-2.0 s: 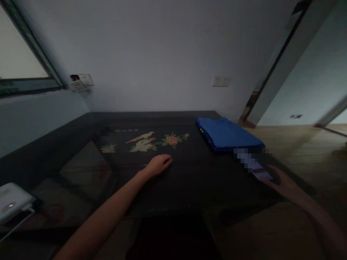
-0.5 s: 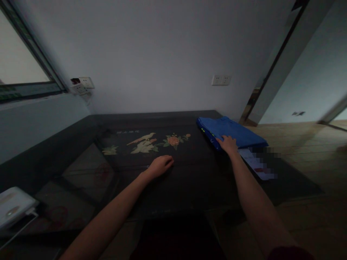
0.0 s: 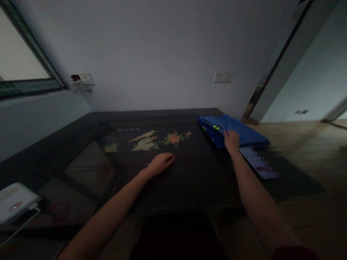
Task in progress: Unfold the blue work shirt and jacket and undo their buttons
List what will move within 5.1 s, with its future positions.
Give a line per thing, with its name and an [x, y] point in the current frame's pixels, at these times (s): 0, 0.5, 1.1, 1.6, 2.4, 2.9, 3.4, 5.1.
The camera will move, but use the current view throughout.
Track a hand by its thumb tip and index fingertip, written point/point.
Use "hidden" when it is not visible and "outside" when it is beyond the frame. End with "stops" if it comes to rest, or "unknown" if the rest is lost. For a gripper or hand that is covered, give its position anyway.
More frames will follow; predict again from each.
light blue work shirt with neon stripes: [233, 130] [224, 134] [184, 161] [184, 162] [177, 136] [176, 149] [179, 158] [169, 169]
left hand: [174, 159]/[173, 163] [173, 159]/[173, 162] [160, 145]/[157, 138] [160, 150]/[158, 133] [163, 146]/[169, 140] [182, 174]/[191, 177] [173, 152]/[175, 147] [103, 174]/[101, 162]
right hand: [225, 130]/[225, 132] [204, 132]/[202, 137] [156, 191]/[155, 184] [182, 195]/[179, 185] [175, 148]/[171, 143] [197, 140]/[195, 139] [181, 158]/[181, 143] [229, 166]/[224, 162]

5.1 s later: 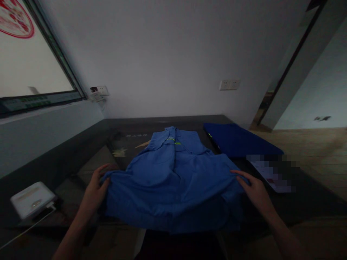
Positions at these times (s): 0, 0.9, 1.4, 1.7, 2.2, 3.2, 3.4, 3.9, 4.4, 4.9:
light blue work shirt with neon stripes: [173, 177] [171, 181] [167, 180] [171, 180] [169, 177] [168, 175] [168, 167] [168, 169] [169, 169] [169, 172]
left hand: [112, 178]/[111, 166] [165, 159]/[165, 151] [159, 152]/[160, 147] [165, 149]/[168, 146] [175, 197]/[179, 182] [149, 174]/[154, 167] [141, 162]/[146, 157] [134, 158]/[142, 154] [187, 164]/[190, 160] [182, 161]/[181, 162]
right hand: [236, 177]/[231, 172] [187, 158]/[186, 151] [189, 164]/[192, 156] [191, 175]/[193, 168] [190, 145]/[191, 136] [194, 149]/[197, 147] [196, 154]/[199, 149] [197, 156]/[201, 156] [193, 153]/[195, 150] [190, 160]/[189, 158]

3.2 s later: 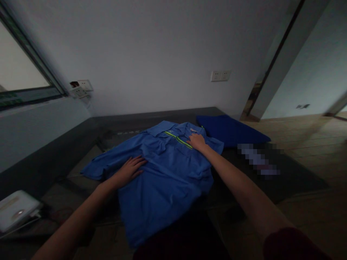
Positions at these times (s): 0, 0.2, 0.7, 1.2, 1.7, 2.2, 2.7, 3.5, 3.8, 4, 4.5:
light blue work shirt with neon stripes: [163, 170] [163, 162] [162, 163] [163, 163] [163, 167] [163, 167] stops
left hand: [143, 170]/[147, 162] [133, 159]/[139, 154] [126, 156]/[135, 151] [180, 158]/[184, 153] [176, 154]/[175, 155] [176, 154]/[177, 153] [177, 153]/[177, 154] [178, 153]/[175, 156] [177, 153]/[177, 150] stops
right hand: [187, 142]/[190, 140] [190, 147]/[192, 142] [191, 148]/[194, 148] [187, 146]/[188, 143] [183, 153]/[182, 151] [182, 151]/[182, 149] [180, 150]/[181, 150] stops

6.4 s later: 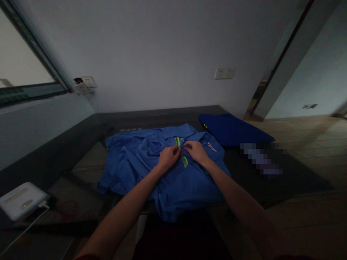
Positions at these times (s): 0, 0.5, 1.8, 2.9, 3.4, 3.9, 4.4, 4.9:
left hand: [180, 150]/[179, 155] [179, 147]/[178, 153] [170, 143]/[173, 141] [188, 154]/[189, 156] [179, 148]/[181, 146] [178, 148]/[180, 146] [180, 148]/[179, 149] [179, 148]/[179, 149]
right hand: [184, 148]/[181, 148] [183, 147]/[182, 146] [184, 145]/[185, 143] [192, 141]/[188, 140] [184, 149]/[188, 148] [183, 148]/[184, 148] stops

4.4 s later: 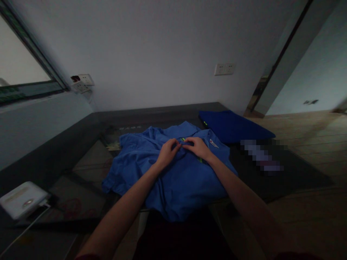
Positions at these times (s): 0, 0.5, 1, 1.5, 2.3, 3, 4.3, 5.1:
left hand: [180, 145]/[179, 147] [179, 146]/[178, 147] [181, 145]/[181, 139] [181, 145]/[181, 143] [169, 140]/[170, 140] [175, 145]/[174, 143] [171, 143]/[177, 140] [176, 142]/[175, 144]
right hand: [182, 146]/[182, 146] [183, 145]/[182, 145] [184, 142]/[184, 142] [183, 143]/[181, 143] [187, 139]/[186, 140] [202, 130]/[201, 130] [179, 141]/[180, 141] [178, 144]/[178, 144]

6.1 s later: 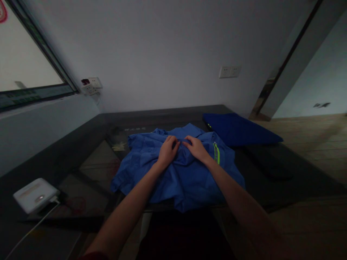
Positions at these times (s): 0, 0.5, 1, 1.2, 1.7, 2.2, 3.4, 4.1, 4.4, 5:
left hand: [179, 143]/[178, 144] [180, 143]/[181, 144] [181, 144]/[181, 141] [180, 144]/[181, 142] [179, 146]/[182, 142] [170, 143]/[173, 143] [172, 137]/[173, 135] [178, 141]/[180, 140] [175, 140]/[175, 137] [180, 143]/[180, 142]
right hand: [183, 143]/[182, 143] [184, 141]/[182, 142] [184, 141]/[183, 140] [183, 142]/[181, 141] [180, 145]/[179, 144] [192, 137]/[192, 138] [205, 126]/[203, 127] [184, 140]/[186, 139] stops

